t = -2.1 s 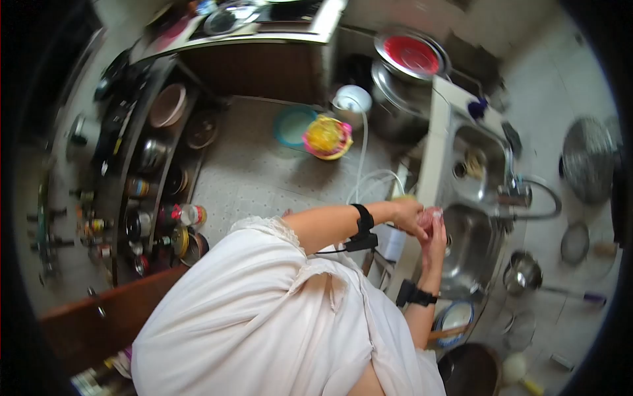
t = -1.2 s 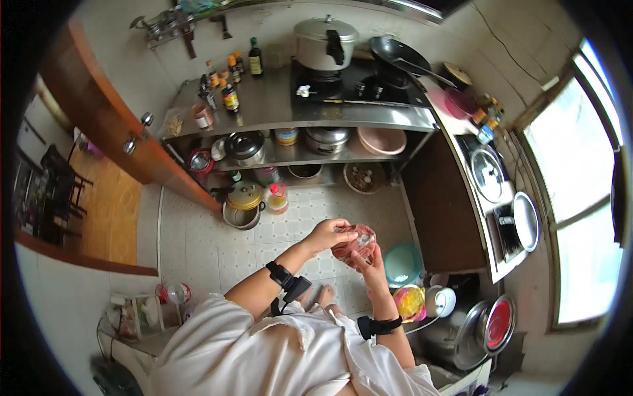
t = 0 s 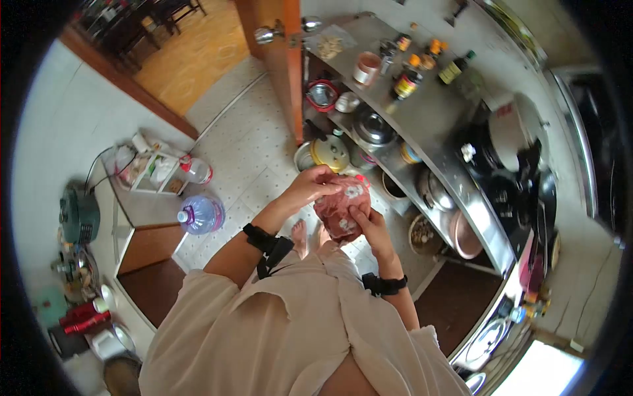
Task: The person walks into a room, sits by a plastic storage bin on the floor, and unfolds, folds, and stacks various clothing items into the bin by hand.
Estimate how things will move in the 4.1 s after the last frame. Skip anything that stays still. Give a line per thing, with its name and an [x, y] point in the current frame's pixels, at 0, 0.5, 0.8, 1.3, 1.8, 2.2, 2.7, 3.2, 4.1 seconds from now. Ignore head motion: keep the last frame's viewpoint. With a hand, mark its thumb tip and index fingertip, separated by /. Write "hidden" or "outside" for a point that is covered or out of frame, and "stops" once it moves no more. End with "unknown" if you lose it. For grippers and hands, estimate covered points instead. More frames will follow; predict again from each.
pink floral cloth: [342, 206] [250, 142] [186, 136] [174, 53] [182, 2] outside outside outside [76, 64]
left hand: [338, 185]/[337, 177] [235, 141]/[229, 128] [177, 129]/[177, 124] [157, 69]/[160, 64] [165, 8]/[170, 8] outside unknown
right hand: [351, 208]/[348, 208] [263, 138]/[262, 136] [180, 118]/[184, 123] [182, 37]/[181, 41] outside outside outside outside [73, 63]/[73, 65]

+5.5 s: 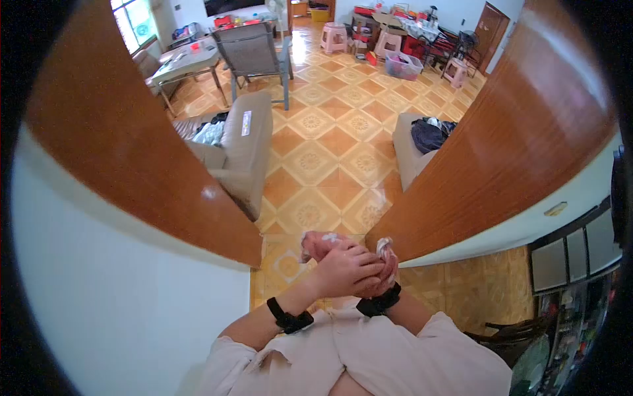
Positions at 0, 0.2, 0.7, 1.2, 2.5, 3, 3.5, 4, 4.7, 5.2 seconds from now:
pink floral cloth: [336, 249] [339, 173] [338, 104] [359, 49] [410, 40] [421, 43] [429, 40] [427, 37] [426, 50] [397, 57]
left hand: [378, 282]/[382, 268] [375, 194]/[381, 185] [356, 51]/[370, 55] [360, 40]/[372, 45] [351, 59]/[352, 60] [384, 48]/[384, 50] [385, 46]/[384, 49] [385, 47]/[386, 49] [400, 44]/[400, 46] [390, 53]/[389, 54]
right hand: [334, 261]/[335, 237] [342, 180]/[338, 172] [337, 99]/[333, 102] [364, 41]/[361, 43] [414, 37]/[413, 39] [426, 41]/[425, 43] [429, 38]/[429, 40] [428, 36]/[428, 38] [424, 49]/[425, 50] [394, 56]/[395, 55]

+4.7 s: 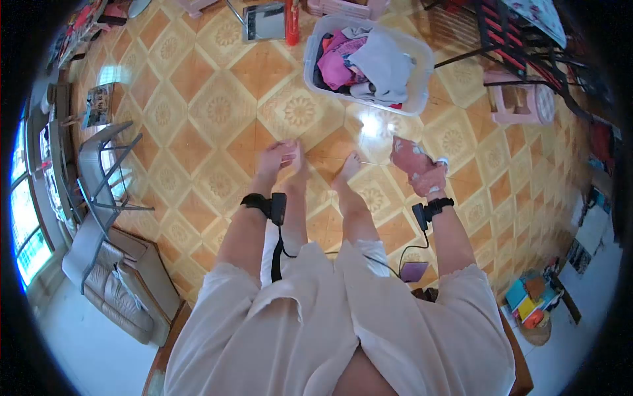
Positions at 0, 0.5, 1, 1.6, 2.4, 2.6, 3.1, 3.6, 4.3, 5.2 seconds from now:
pink floral cloth: [418, 166] [324, 90] [347, 100] [424, 117] [353, 112] [352, 110] [395, 112] [357, 118] [389, 127] [385, 122]
clear plastic storage bin of clothes: [367, 65] [367, 65] [365, 68] [371, 62] [380, 69] [382, 70] [388, 69] [390, 73] [415, 92] [421, 97]
left hand: [286, 144]/[291, 142] [293, 84]/[293, 83] [314, 63]/[303, 60] [318, 67]/[309, 62] [335, 77]/[329, 78] [334, 76]/[330, 77] [340, 80]/[336, 82] [331, 81]/[329, 80] [331, 70]/[333, 67] [378, 102]/[382, 108]
right hand: [412, 161]/[418, 152] [311, 86]/[318, 78] [348, 88]/[346, 89] [421, 114]/[420, 108] [338, 105]/[344, 104] [337, 106]/[342, 103] [378, 110]/[383, 103] [346, 120]/[352, 117] [378, 117]/[385, 116] [378, 110]/[379, 111]

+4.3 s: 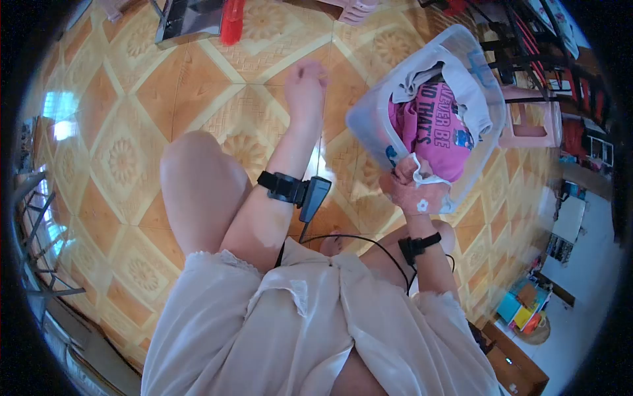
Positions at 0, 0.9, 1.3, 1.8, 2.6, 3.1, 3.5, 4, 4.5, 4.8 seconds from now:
pink floral cloth: [417, 187] [423, 184] [427, 116] [411, 189] [478, 218] [467, 192] [453, 174] [434, 111] [433, 128] [438, 127]
clear plastic storage bin of clothes: [428, 119] [448, 126] [456, 122] [442, 132] [463, 126] [469, 136] [469, 139] [475, 137] [479, 134] [480, 134]
left hand: [314, 66]/[316, 60] [410, 142]/[411, 153] [403, 130]/[399, 120] [383, 104]/[378, 94] [463, 66]/[450, 62] [451, 75]/[452, 77] [445, 83]/[447, 79] [430, 67]/[435, 83] [422, 109]/[413, 114] [413, 101]/[405, 102]
right hand: [395, 169]/[407, 166] [410, 158]/[408, 159] [408, 105]/[417, 109] [395, 174]/[401, 176] [467, 210]/[476, 205] [456, 169]/[468, 167] [444, 150]/[467, 137] [426, 89]/[425, 84] [412, 124]/[421, 112] [426, 118]/[426, 109]

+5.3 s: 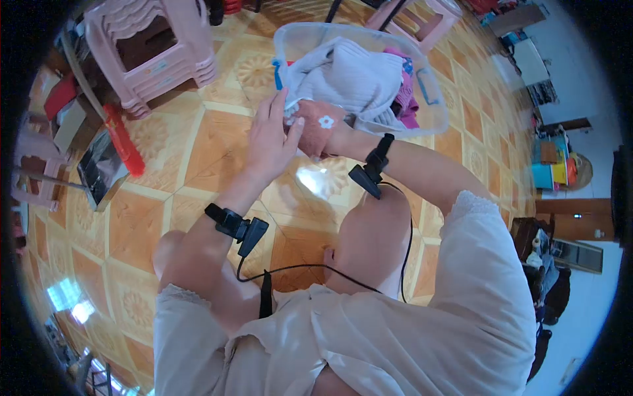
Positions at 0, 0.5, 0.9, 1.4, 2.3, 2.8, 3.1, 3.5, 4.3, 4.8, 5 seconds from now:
pink floral cloth: [318, 126] [408, 140] [427, 143] [416, 140] [426, 134] [436, 127] [416, 132] [436, 121] [307, 149] [277, 148] [271, 138]
clear plastic storage bin of clothes: [360, 81] [381, 88] [383, 94] [382, 98] [382, 92] [379, 89] [381, 87] [372, 82] [302, 94] [289, 104] [283, 107]
left hand: [301, 119]/[285, 92] [341, 132]/[337, 112] [340, 130]/[336, 125] [339, 132]/[333, 130] [339, 131]/[333, 129] [338, 131]/[332, 128] [337, 131]/[332, 128] [336, 130]/[330, 127] [278, 133]/[304, 126] [282, 139]/[288, 128] [270, 123]/[284, 117]
right hand: [291, 129]/[294, 124] [395, 154]/[385, 136] [412, 130]/[419, 117] [417, 138]/[421, 119] [444, 134]/[439, 122] [440, 127]/[442, 122] [408, 133]/[408, 125] [438, 121]/[440, 117] [313, 126]/[304, 110] [283, 128]/[297, 134] [288, 144]/[304, 143]

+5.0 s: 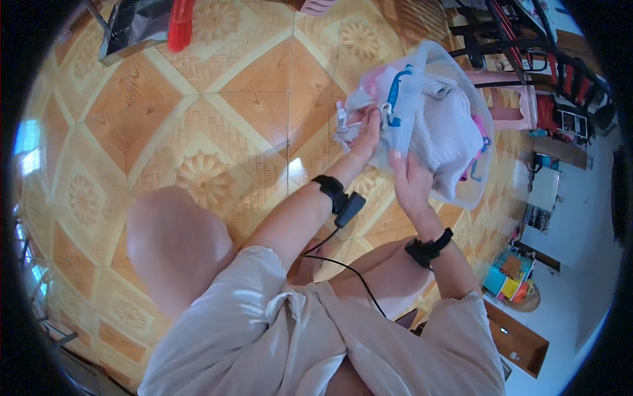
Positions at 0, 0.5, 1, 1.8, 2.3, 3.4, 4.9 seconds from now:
pink floral cloth: [358, 122] [366, 89] [380, 108] [379, 69] [379, 129] [348, 105] [337, 114]
clear plastic storage bin of clothes: [420, 121] [420, 119] [414, 126] [412, 131] [413, 131] [421, 115] [388, 85]
left hand: [374, 111]/[380, 112] [371, 96]/[382, 92] [395, 135]/[394, 124] [379, 86]/[382, 83] [395, 156]/[396, 144] [361, 110]/[363, 105] [348, 121]/[356, 122]
right hand: [396, 153]/[400, 159] [396, 159]/[399, 156] [404, 187]/[398, 185] [402, 183]/[397, 184] [410, 149]/[404, 155] [435, 178]/[445, 180] [385, 119]/[379, 121]

